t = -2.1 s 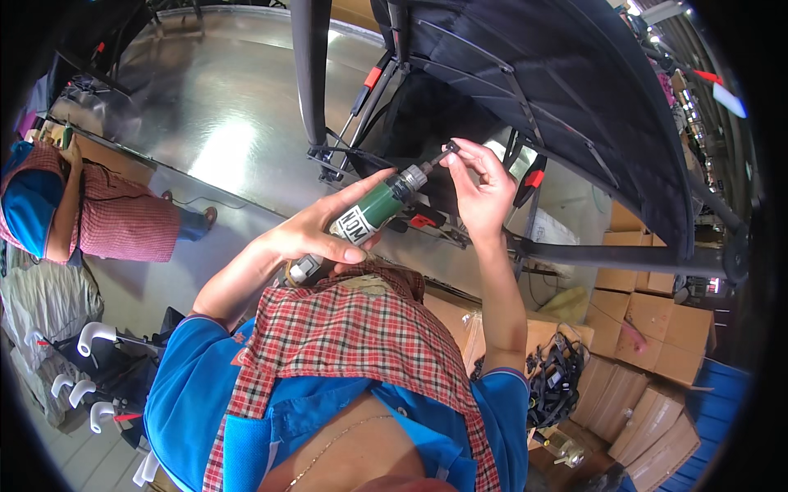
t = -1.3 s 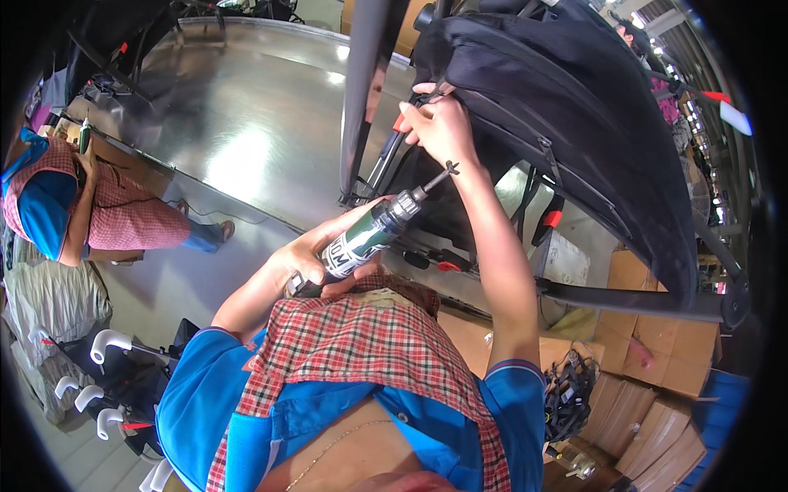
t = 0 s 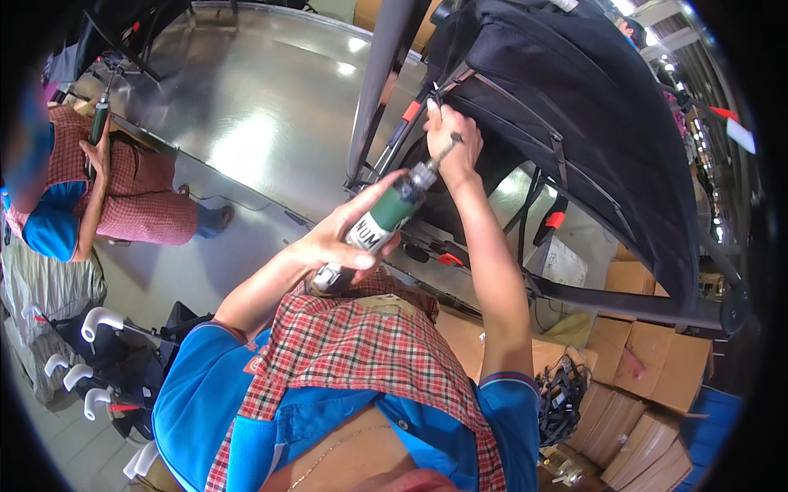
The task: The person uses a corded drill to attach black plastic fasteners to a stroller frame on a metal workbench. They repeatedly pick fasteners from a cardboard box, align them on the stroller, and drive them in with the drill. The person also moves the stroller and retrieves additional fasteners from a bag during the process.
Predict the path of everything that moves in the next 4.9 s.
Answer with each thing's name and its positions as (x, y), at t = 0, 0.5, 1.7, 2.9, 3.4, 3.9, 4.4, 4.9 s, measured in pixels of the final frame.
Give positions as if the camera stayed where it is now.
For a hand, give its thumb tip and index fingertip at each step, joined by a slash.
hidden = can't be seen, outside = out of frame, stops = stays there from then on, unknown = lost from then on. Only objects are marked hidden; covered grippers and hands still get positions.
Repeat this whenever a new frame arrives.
green corded drill: (379, 221) (396, 185) (407, 178) (411, 178) (410, 176) (405, 172) (416, 230) (481, 366)
black stroller with white handles: (536, 141) (535, 144) (527, 139) (527, 148) (523, 143) (511, 142) (502, 159) (502, 159)
small black plastic fastener: (457, 138) (435, 100) (437, 98) (441, 96) (441, 95) (443, 94) hidden hidden
left hand: (373, 268)/(403, 175) (428, 206)/(398, 140) (437, 206)/(401, 141) (434, 206)/(403, 132) (431, 203)/(406, 134) (419, 193)/(408, 138) (410, 245)/(437, 200) (482, 391)/(492, 338)
right hand: (428, 109)/(434, 123) (442, 103)/(439, 102) (441, 105)/(442, 105) (441, 102)/(446, 104) (445, 101)/(449, 100) (446, 102)/(450, 100) (493, 314)/(494, 307) (516, 364)/(517, 363)

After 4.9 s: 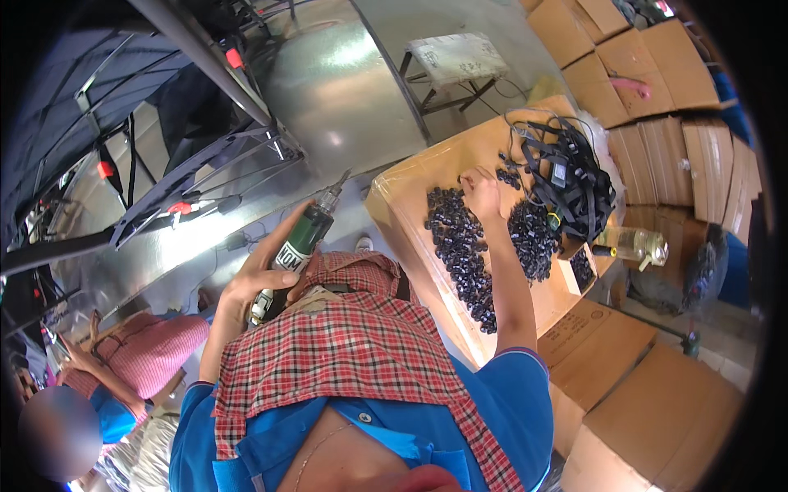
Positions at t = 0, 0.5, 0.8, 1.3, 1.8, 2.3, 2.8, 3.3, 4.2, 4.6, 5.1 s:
green corded drill: (295, 250) (291, 254) (260, 251) (217, 257) (172, 239) (175, 201) (210, 142) (220, 127) stops
black stroller with white handles: (135, 98) (135, 98) (135, 98) (135, 98) (131, 98) (152, 89) (154, 82) (155, 80) (149, 82) stops
small black plastic fastener: hidden (359, 146) (325, 142) (288, 152) (185, 116) (171, 89) (220, 49) (226, 50) (218, 52) stops
left hand: (296, 281)/(312, 204) (305, 302)/(302, 198) (276, 301)/(273, 196) (220, 308)/(241, 196) (174, 295)/(185, 173) (195, 228)/(166, 149) (232, 140)/(203, 101) (245, 129)/(208, 95) stops
right hand: (464, 179)/(463, 177) (363, 139)/(360, 144) (328, 137)/(327, 140) (286, 149)/(290, 150) (234, 28)/(217, 27) (238, 41)/(235, 25) (213, 53)/(220, 36) (241, 61)/(228, 38) (243, 42)/(240, 25) (248, 43)/(249, 39) (244, 42)/(243, 38)

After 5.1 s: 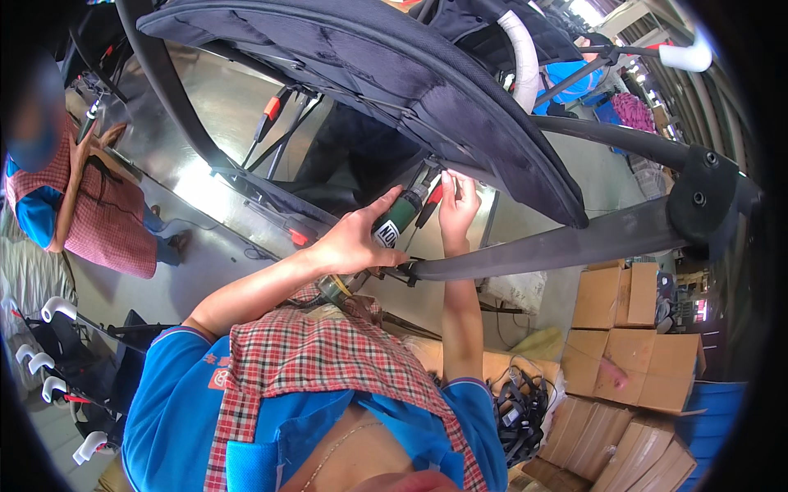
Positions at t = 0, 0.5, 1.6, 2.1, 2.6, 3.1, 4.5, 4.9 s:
green corded drill: (388, 229) (396, 226) (214, 158) (189, 226) (176, 281) (225, 313) (292, 282) (297, 315)
black stroller with white handles: (382, 117) (388, 119) (353, 102) (351, 130) (315, 180) (181, 120) (144, 73) (144, 73)
black stroller with white handles: hidden hidden (525, 19) (525, 19) (525, 19) (525, 19) (425, 160) (397, 166)
left hand: (401, 257)/(396, 186) (403, 253)/(402, 192) (261, 105)/(266, 123) (284, 117)/(278, 138) (199, 244)/(203, 258) (256, 298)/(261, 287) (300, 294)/(312, 267) (300, 332)/(315, 306)
right hand: (447, 173)/(450, 168) (445, 168)/(448, 163) (453, 187)/(438, 187) (446, 211)/(440, 204) (407, 218)/(406, 206) (232, 175)/(254, 144) (354, 239)/(367, 241) (431, 355)/(441, 350)

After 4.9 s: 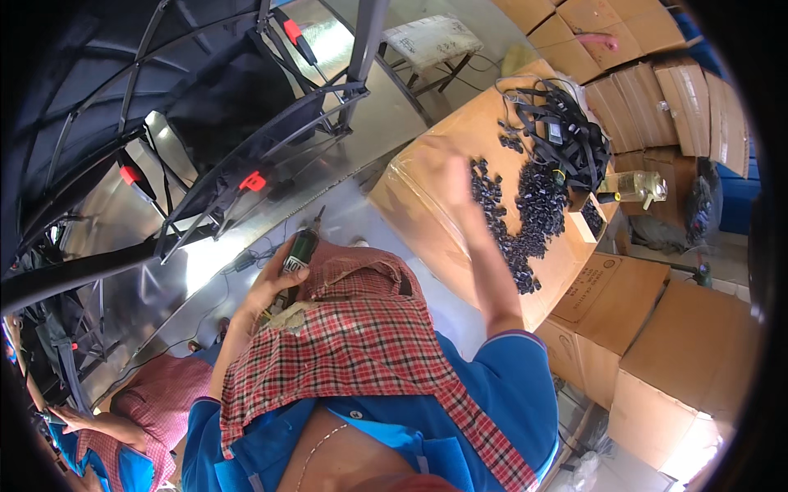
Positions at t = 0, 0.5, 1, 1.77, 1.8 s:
green corded drill: (294, 264) (302, 269) (310, 269) (261, 270) (250, 273)
small black plastic fastener: hidden hidden (480, 161) (373, 117) (345, 119)
left hand: (307, 273)/(300, 241) (319, 279)/(306, 245) (324, 278)/(307, 242) (271, 297)/(271, 215) (259, 306)/(264, 212)
right hand: (420, 155)/(421, 142) (488, 159)/(486, 155) (485, 161)/(483, 156) (380, 124)/(380, 112) (348, 128)/(347, 114)

